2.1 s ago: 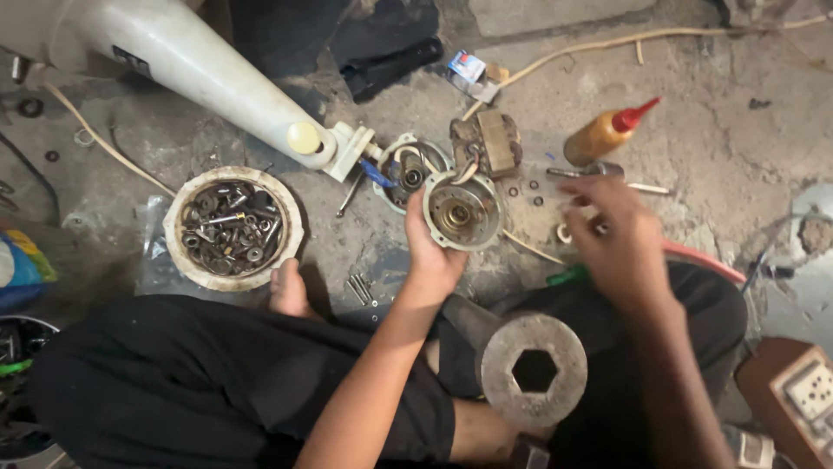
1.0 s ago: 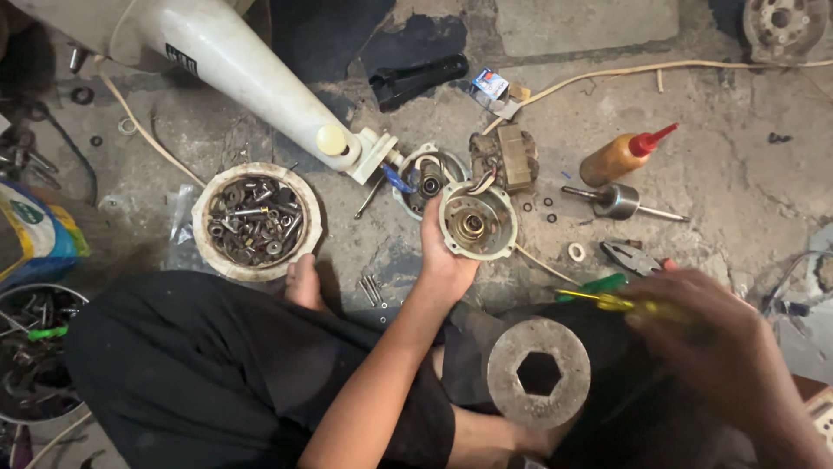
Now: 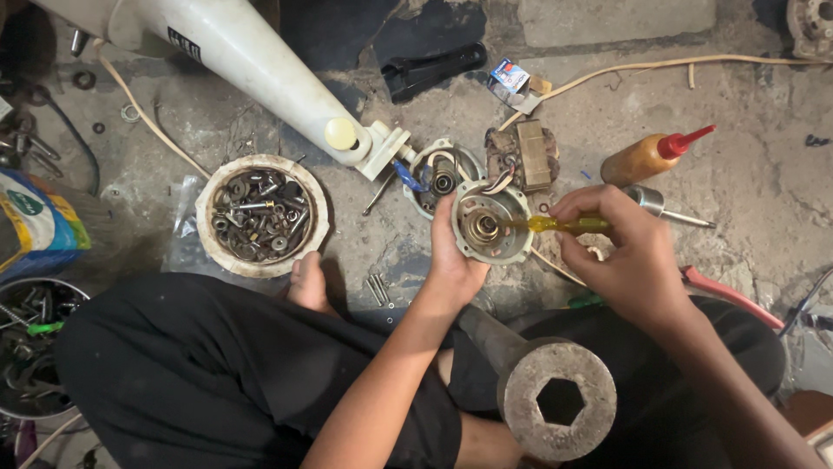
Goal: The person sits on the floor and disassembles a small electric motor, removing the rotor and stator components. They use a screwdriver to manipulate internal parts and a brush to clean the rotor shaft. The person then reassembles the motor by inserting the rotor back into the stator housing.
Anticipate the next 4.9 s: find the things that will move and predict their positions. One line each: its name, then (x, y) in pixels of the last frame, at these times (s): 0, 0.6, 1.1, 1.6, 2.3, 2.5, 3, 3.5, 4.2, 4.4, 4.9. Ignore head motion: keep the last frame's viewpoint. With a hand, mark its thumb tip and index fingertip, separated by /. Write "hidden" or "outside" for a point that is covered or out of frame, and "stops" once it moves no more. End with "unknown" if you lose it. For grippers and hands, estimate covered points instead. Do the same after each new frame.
yellow screwdriver: (553, 225) (556, 212) (571, 216) (552, 222) (554, 222) (556, 223) (562, 225) (544, 255) stops
right hand: (560, 238)/(571, 215) (570, 217)/(573, 195) (604, 216)/(606, 198) (569, 229)/(574, 208) (570, 230)/(577, 209) (573, 230)/(580, 211) (579, 232)/(586, 215) (554, 265)/(560, 246) (547, 272)/(554, 253) (549, 273)/(556, 255) (551, 266)/(568, 269)

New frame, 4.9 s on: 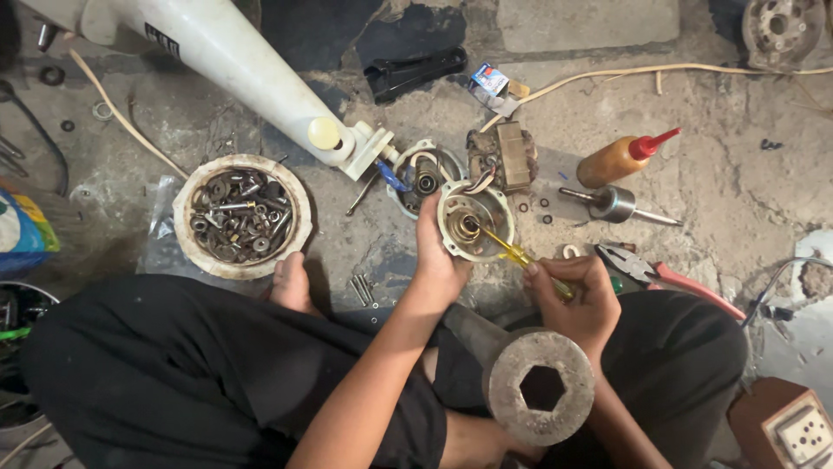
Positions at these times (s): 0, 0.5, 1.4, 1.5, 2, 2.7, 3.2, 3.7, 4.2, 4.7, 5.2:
yellow screwdriver: (523, 261) (512, 262) (522, 256) (521, 256) (522, 250) (530, 237) (533, 235) (529, 234) (533, 232) (554, 225) (618, 239)
right hand: (533, 268)/(549, 270) (520, 269)/(520, 247) (532, 271)/(526, 239) (526, 270)/(518, 237) (529, 265)/(512, 233) (540, 241)/(521, 230) (542, 239)/(530, 227) (539, 242)/(525, 225) (544, 230)/(524, 221) (570, 227)/(548, 216) (640, 248)/(623, 232)

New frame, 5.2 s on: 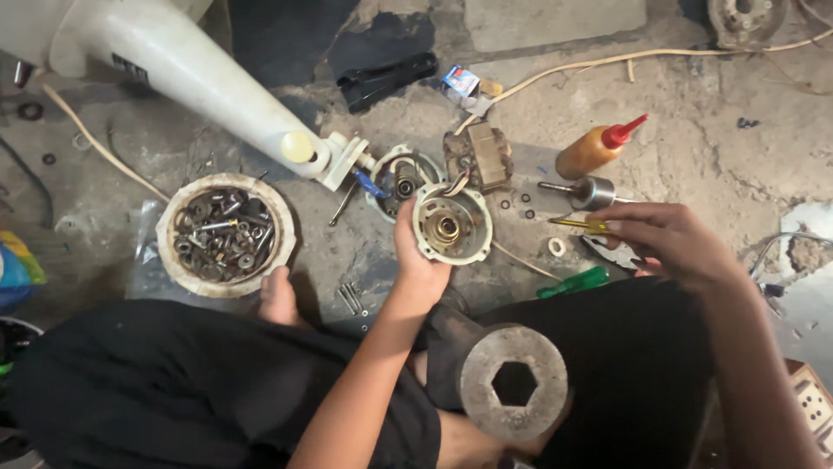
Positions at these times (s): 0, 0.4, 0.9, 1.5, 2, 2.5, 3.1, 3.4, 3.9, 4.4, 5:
yellow screwdriver: (599, 227) (585, 227) (552, 265) stops
small dark washer: (530, 214) (530, 214) (530, 214) (530, 214) hidden hidden hidden (610, 209) (569, 223) (545, 213) (540, 209)
left hand: (412, 198)/(441, 190) (408, 202)/(436, 195) (408, 203)/(440, 194) (414, 204)/(445, 195) (417, 202)/(452, 199) (417, 216)/(435, 217) (605, 261)/(603, 242) (625, 224)/(623, 205) (581, 232)/(571, 228) (536, 223)/(540, 216) (533, 213)/(534, 205)
right hand: (617, 234)/(601, 220) (592, 238)/(581, 212) (606, 202)/(620, 161) (592, 202)/(609, 165) (533, 220)/(539, 210) (553, 219)/(555, 211) (621, 205)/(620, 197) (614, 207)/(615, 202) (585, 221)/(575, 216) (579, 227)/(565, 212) (582, 205)/(592, 164)

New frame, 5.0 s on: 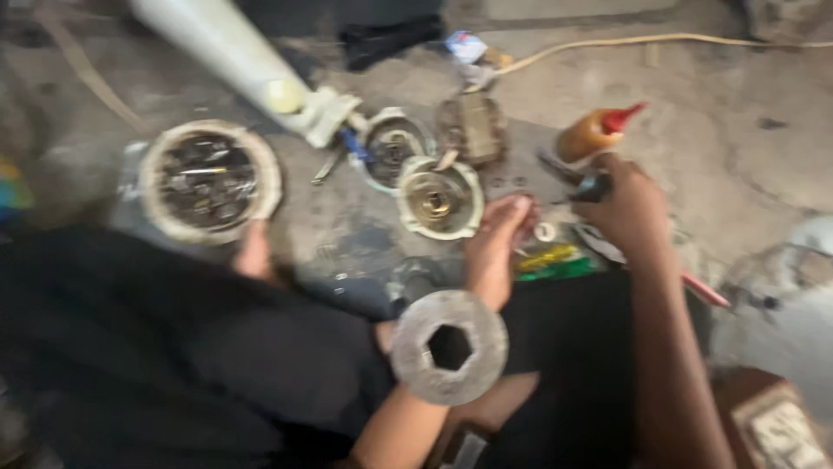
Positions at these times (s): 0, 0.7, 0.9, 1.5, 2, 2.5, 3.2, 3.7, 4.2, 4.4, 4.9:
metal rotor with shaft: (595, 189) (609, 223) (610, 221) (605, 227) (609, 225) (612, 229) (607, 231) (608, 230) (633, 226) stops
small dark washer: (503, 193) (503, 193) (503, 193) (503, 193) (503, 193) (503, 193) (503, 193) (503, 193) (503, 193) (514, 193) (542, 195)
left hand: (520, 206)/(525, 199) (518, 209)/(521, 201) (518, 207)/(521, 200) (557, 228)/(558, 221) (546, 224)/(548, 220) (520, 214)/(515, 212) (552, 228)/(545, 202) (558, 233)/(552, 205) (526, 228)/(510, 203) (525, 205)/(520, 180) (546, 194)/(544, 185)
right hand: (576, 208)/(593, 168) (589, 251)/(604, 198) (592, 247)/(606, 196) (588, 254)/(597, 200) (589, 252)/(603, 198) (594, 255)/(606, 200) (586, 256)/(599, 203) (588, 255)/(599, 203) (610, 252)/(630, 201) stops

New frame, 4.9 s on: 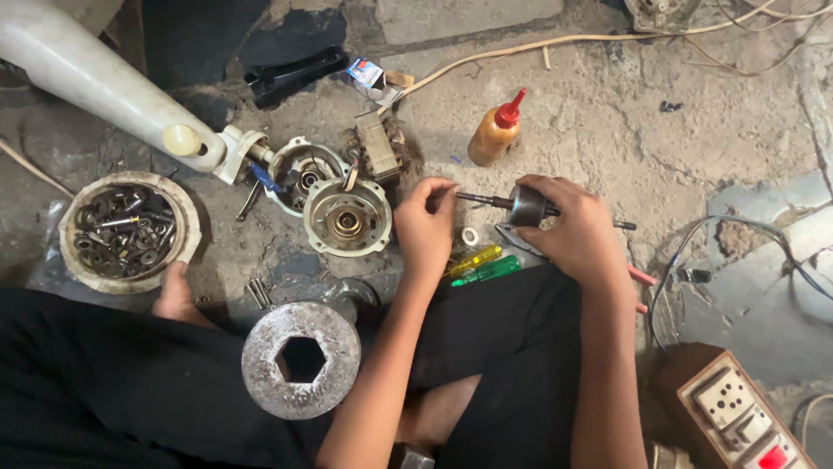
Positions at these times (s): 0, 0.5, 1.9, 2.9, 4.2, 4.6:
round metal motor end cover: (348, 218) (348, 218) (348, 218) (347, 196) (331, 149) (347, 148)
metal rotor with shaft: (527, 206) (532, 205) (527, 207) (371, 169) (470, 178) (471, 187)
left hand: (452, 190)/(448, 182) (455, 197)/(455, 186) (491, 212)/(491, 193) (317, 187)/(364, 183) (371, 194)/(305, 110) (357, 195)/(346, 106)
right hand: (519, 234)/(522, 182) (522, 231)/(526, 181) (518, 234)/(524, 179) (412, 202)/(394, 148) (476, 210)/(481, 153) (477, 217)/(476, 169)

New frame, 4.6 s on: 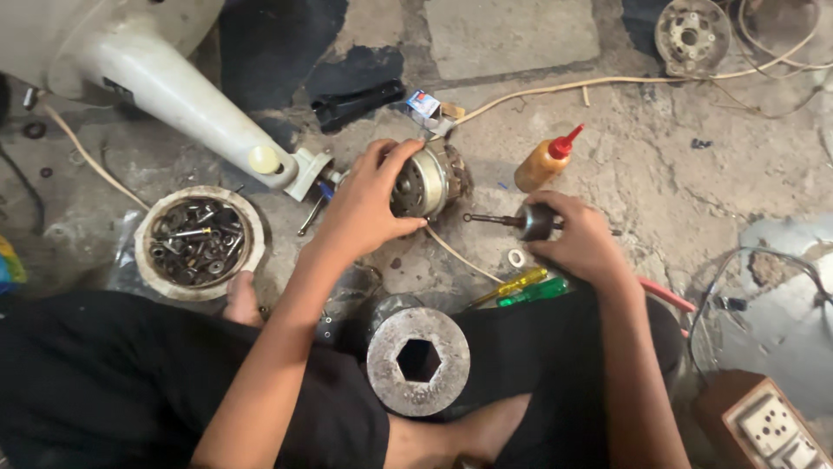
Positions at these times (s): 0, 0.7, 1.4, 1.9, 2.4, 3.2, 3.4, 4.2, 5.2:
round metal motor end cover: (422, 182) (411, 179) (446, 174) (416, 196) (434, 197) (419, 220) (416, 218) (377, 220) (407, 219)
metal rotor with shaft: (538, 221) (498, 204) stops
wired motor stator: (457, 177) (450, 164) (427, 224) (361, 236) (354, 229) (333, 238) (335, 235) (333, 237) (349, 243)
left hand: (421, 225)/(418, 142) (419, 219)/(399, 136) (372, 175)/(354, 145) (372, 255)/(352, 205) (353, 232)/(334, 205) (342, 231)/(322, 199) (337, 222)/(315, 200) (290, 207)/(323, 201) (303, 211)/(345, 217)
right hand: (530, 247)/(530, 201) (472, 218)/(457, 134) (428, 233)/(440, 176) (390, 244)/(383, 205) (446, 266)/(439, 255) (434, 203)/(414, 208) (429, 199)/(410, 197) (373, 256)/(373, 180) (393, 260)/(388, 187)

